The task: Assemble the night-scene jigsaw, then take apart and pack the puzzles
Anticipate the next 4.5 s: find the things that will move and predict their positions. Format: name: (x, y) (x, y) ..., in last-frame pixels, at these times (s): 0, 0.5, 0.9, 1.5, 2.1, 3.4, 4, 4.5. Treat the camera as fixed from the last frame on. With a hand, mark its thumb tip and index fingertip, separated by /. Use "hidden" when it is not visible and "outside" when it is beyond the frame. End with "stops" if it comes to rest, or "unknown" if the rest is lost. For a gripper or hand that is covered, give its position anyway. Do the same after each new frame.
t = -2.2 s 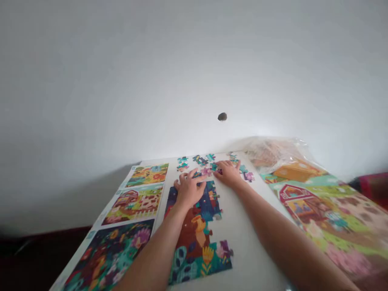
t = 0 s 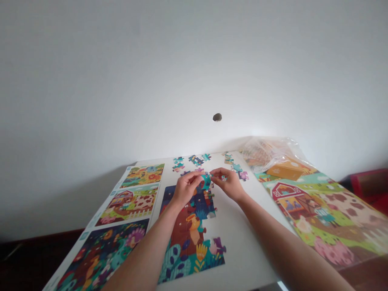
teal jigsaw piece: (206, 179) (206, 179) (209, 190) (207, 223) (208, 225) stops
right hand: (212, 178)/(211, 175) (212, 178)/(211, 175) (210, 183)/(210, 183) (209, 218)/(207, 215) (210, 222)/(207, 215) (216, 221)/(211, 220) (218, 221)/(211, 221) (217, 227)/(213, 218)

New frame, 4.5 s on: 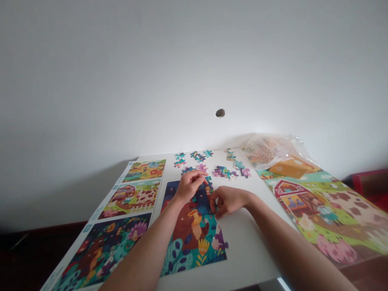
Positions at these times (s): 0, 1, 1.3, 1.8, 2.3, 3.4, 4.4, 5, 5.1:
purple and green jigsaw piece: (219, 171) (219, 171) (219, 171) (219, 171) (219, 171) (221, 169) (220, 171) (212, 174) (212, 174)
left hand: (206, 178)/(208, 177) (206, 178)/(209, 177) (206, 178)/(208, 177) (206, 178)/(209, 177) (205, 178)/(209, 177) (192, 175)/(197, 171) (197, 176)/(199, 176) (209, 185)/(208, 166) (209, 185)/(208, 166)
right hand: (219, 222)/(215, 214) (217, 234)/(204, 224) (218, 234)/(205, 224) (213, 219)/(207, 215) (213, 218)/(204, 214) (225, 173)/(223, 171) (222, 174)/(221, 167) (210, 180)/(213, 170) (208, 182)/(212, 170)

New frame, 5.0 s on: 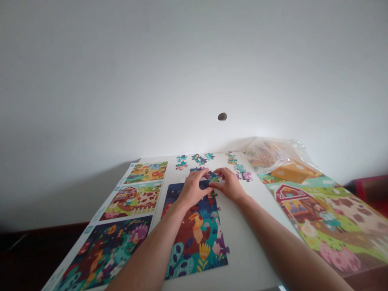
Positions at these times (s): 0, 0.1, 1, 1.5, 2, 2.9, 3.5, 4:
purple and green jigsaw piece: (213, 177) (213, 177) (222, 172) (217, 171) (212, 172) (220, 167) stops
left hand: (211, 188)/(209, 169) (211, 188)/(210, 169) (203, 181)/(206, 177) (195, 179)/(195, 170) (197, 181)/(197, 171) (197, 181)/(198, 171) (202, 183)/(205, 174) (202, 184)/(205, 176)
right hand: (211, 183)/(215, 173) (210, 185)/(213, 173) (221, 175)/(226, 179) (224, 178)/(221, 174) (222, 181)/(215, 173) (221, 179)/(218, 172) (215, 183)/(210, 175) (196, 157)/(203, 157)

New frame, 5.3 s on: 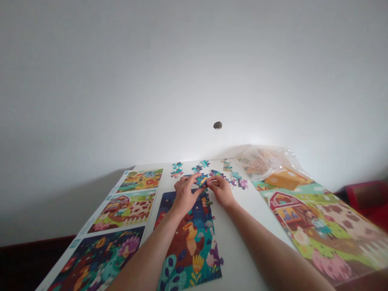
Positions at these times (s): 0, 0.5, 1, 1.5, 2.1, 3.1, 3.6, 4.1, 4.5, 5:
purple and green jigsaw piece: (215, 174) (215, 174) (215, 174) (215, 174) (215, 174) (215, 174) (215, 174) (215, 174) (213, 173) (205, 173)
blue jigsaw piece with yellow marks: (202, 180) (203, 179) (204, 178) (217, 173) (211, 189) (210, 191) stops
left hand: (201, 188)/(200, 175) (196, 186)/(200, 173) (197, 185)/(200, 172) (194, 189)/(201, 178) (195, 188)/(203, 190) (196, 190)/(206, 190) (197, 191)/(208, 191) (197, 191)/(207, 192) (190, 190)/(198, 189) (188, 187)/(191, 182)
right hand: (207, 182)/(208, 183) (209, 181)/(210, 173) (211, 180)/(211, 173) (223, 173)/(223, 170) (218, 187)/(216, 184) (218, 189)/(216, 187) (216, 188)/(213, 187) (222, 185)/(219, 183) (223, 182)/(224, 178) (211, 187)/(208, 179)

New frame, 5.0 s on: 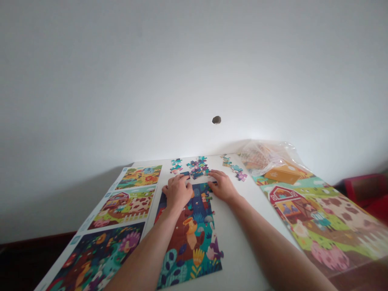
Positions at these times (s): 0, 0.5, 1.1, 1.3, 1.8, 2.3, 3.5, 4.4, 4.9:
dark blue jigsaw piece with orange marks: (196, 174) (203, 175) (212, 172) (210, 172) (213, 173) (205, 175) (201, 173) (205, 176) (203, 178)
pink jigsaw piece: hidden hidden (202, 174) (202, 174) (204, 175) hidden (192, 173) stops
navy corner jigsaw piece: (185, 174) (190, 175) (181, 175) (180, 175) (180, 175) (180, 175) (179, 175) stops
left hand: (188, 183)/(190, 178) (197, 185)/(201, 182) (196, 185)/(200, 178) (200, 187)/(205, 181) (202, 189)/(207, 183) (203, 188)/(206, 180) (197, 186)/(200, 177) (201, 188)/(203, 178) (200, 185)/(199, 173)
right hand: (210, 182)/(207, 174) (205, 186)/(203, 178) (219, 175)/(224, 170) (212, 179)/(214, 171) (217, 178)/(218, 175) (211, 183)/(206, 179) (208, 185)/(203, 177) (206, 181)/(206, 171) (209, 180)/(206, 172)

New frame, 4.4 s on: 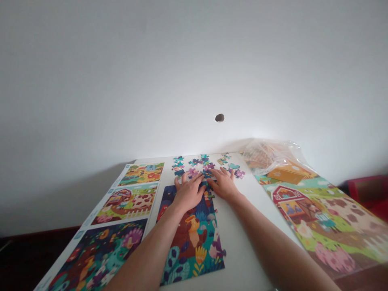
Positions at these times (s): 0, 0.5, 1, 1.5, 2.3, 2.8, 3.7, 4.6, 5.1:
dark blue jigsaw piece with orange marks: (207, 174) (205, 176) (205, 174) (205, 174) (206, 171) (207, 171) (220, 183) stops
left hand: (203, 186)/(205, 176) (202, 184)/(201, 171) (199, 175)/(199, 169) (201, 177)/(202, 170) (203, 178)/(200, 171) (204, 179)/(202, 170) (210, 192)/(216, 188) (207, 195)/(223, 191) (206, 195)/(223, 190)
right hand: (209, 179)/(209, 170) (212, 179)/(208, 171) (212, 175)/(210, 167) (211, 175)/(210, 168) (211, 179)/(210, 163) (214, 174)/(211, 165) (231, 176)/(228, 176) (232, 178)/(229, 177) (232, 181)/(228, 177)

